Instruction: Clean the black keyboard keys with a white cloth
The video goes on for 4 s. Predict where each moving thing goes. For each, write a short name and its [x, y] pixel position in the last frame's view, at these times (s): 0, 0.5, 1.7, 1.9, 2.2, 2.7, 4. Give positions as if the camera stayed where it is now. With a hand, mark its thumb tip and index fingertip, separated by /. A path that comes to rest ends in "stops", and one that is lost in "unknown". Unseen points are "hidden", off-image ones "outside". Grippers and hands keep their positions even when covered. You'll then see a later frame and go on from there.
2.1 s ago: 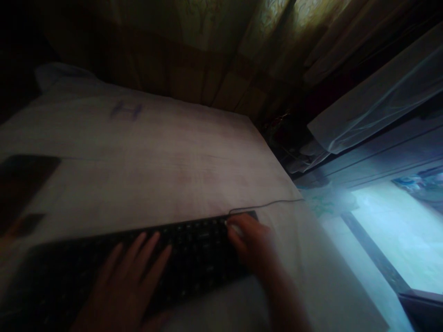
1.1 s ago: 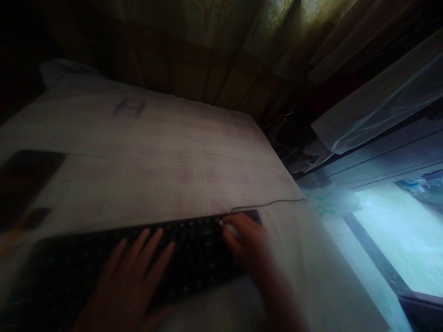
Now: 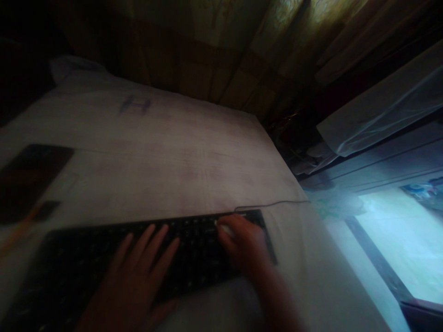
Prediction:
small white cloth: [226, 230] [238, 233] [230, 254] [231, 258] [233, 262] [234, 272] [227, 272]
right hand: [223, 226]/[216, 226] [233, 230]/[226, 229] [228, 252]/[221, 254] [229, 256]/[221, 257] [230, 261]/[222, 261] [231, 272]/[222, 271] [224, 272]/[217, 274]

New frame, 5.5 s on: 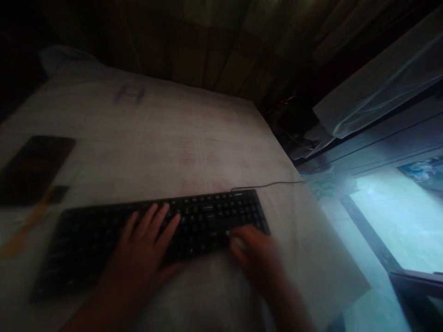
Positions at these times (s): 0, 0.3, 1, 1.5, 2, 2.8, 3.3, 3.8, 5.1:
small white cloth: [237, 242] [239, 247] [237, 237] [238, 234] [242, 232] [231, 236] [237, 244] [243, 255] [245, 264]
right hand: [238, 236]/[231, 239] [240, 242]/[231, 245] [240, 238]/[231, 238] [245, 236]/[236, 237] [252, 235]/[241, 234] [239, 238]/[231, 239] [238, 242]/[231, 243] [244, 249]/[235, 251] [239, 260]/[232, 263]

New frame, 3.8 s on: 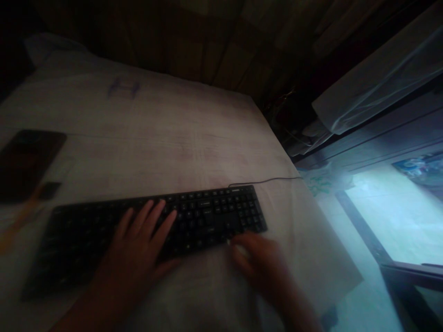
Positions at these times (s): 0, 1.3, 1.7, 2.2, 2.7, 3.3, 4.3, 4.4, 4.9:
small white cloth: [239, 250] [241, 260] [235, 285] [227, 308] [223, 297] [214, 251] [211, 196] [210, 197] [212, 200]
left hand: [180, 253]/[174, 213] [198, 278]/[203, 250] [211, 288]/[214, 273] [202, 322]/[201, 323] [206, 297]/[194, 320] [203, 249]/[193, 268] [146, 256]/[144, 205] stops
right hand: [240, 245]/[231, 247] [236, 256]/[229, 258] [224, 280]/[217, 284] [213, 305]/[206, 306] [208, 295]/[202, 288] [204, 253]/[197, 255] [208, 195]/[203, 196] [208, 196]/[204, 197] [208, 199]/[204, 201]

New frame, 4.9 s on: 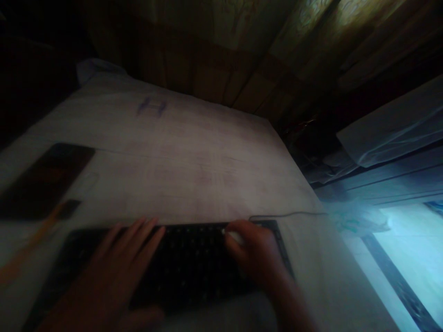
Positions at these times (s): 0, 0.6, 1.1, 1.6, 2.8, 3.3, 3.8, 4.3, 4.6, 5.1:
small white cloth: [234, 236] [234, 233] [231, 229] [226, 234] [225, 230] [218, 232] stops
right hand: [230, 233]/[225, 235] [230, 232]/[225, 233] [225, 227]/[221, 228] [222, 233]/[216, 233] [221, 228]/[216, 228] [214, 229]/[209, 230] [213, 235]/[208, 235] [213, 228]/[208, 228] stops

